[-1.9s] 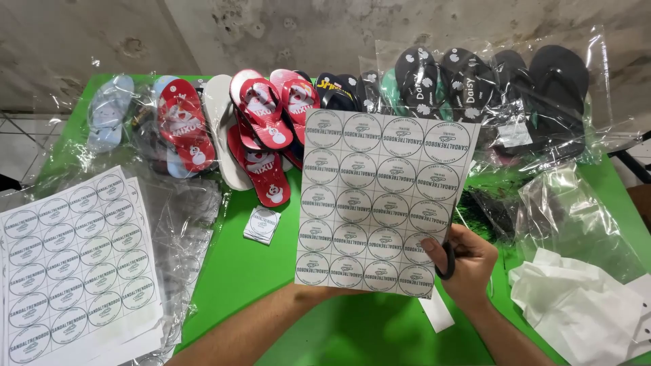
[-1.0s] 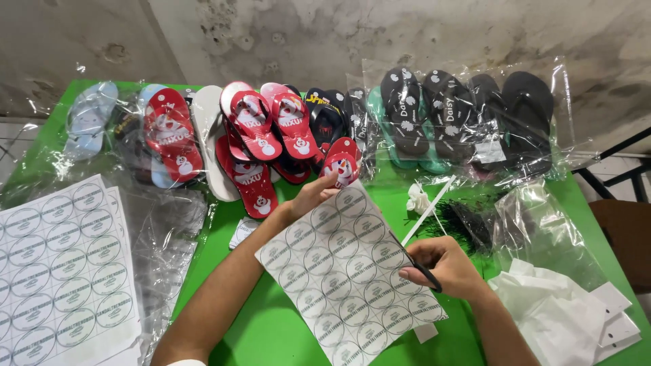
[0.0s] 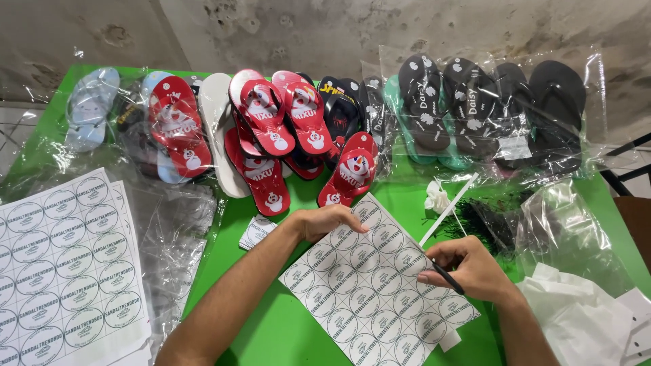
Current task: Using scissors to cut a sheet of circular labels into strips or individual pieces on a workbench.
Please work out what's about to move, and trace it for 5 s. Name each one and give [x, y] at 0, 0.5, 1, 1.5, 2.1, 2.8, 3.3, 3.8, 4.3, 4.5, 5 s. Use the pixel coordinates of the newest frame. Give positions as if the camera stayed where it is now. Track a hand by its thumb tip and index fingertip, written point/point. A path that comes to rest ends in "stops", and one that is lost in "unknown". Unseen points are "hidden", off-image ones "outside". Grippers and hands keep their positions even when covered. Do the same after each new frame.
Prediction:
left hand: [361, 230]/[362, 237] [363, 230]/[364, 237] [364, 230]/[365, 238] [364, 231]/[366, 239] [364, 234]/[370, 241] [365, 235]/[371, 243] [367, 237]/[372, 247] stops

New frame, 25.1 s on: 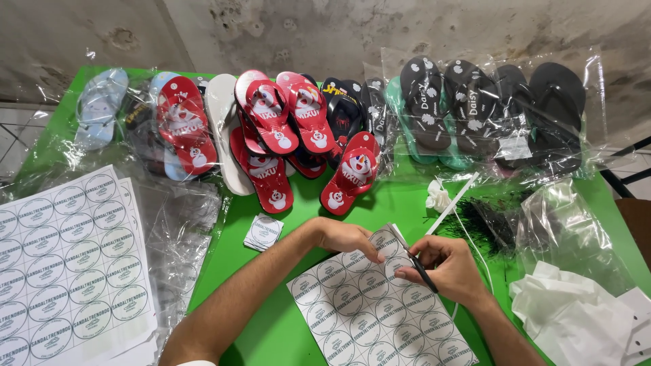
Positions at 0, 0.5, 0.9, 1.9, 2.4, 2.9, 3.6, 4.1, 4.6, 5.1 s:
sheet of circular labels: [380, 306] [380, 307] [380, 306] [380, 306] [380, 306] [379, 306] [385, 308] [377, 287] [346, 257] [361, 249]
black-handled scissors: [414, 259] [414, 259] [413, 258] [412, 258] [412, 258] [412, 259] [423, 250] [448, 250] [478, 264] [484, 239]
left hand: [382, 259]/[386, 264] [382, 260]/[387, 266] [383, 259]/[388, 266] [383, 260]/[387, 266] [384, 260]/[387, 266] [385, 261]/[387, 268] [384, 248]/[388, 247] [368, 226]/[378, 222] [297, 203]/[306, 202] [275, 190]/[320, 187]
right hand: [398, 275]/[408, 261] [400, 276]/[407, 260] [398, 275]/[407, 261] [398, 275]/[406, 261] [397, 274]/[407, 261] [396, 274]/[406, 260] [405, 261]/[413, 247] [423, 272]/[431, 250] [451, 282]/[458, 251] [458, 244]/[472, 218]

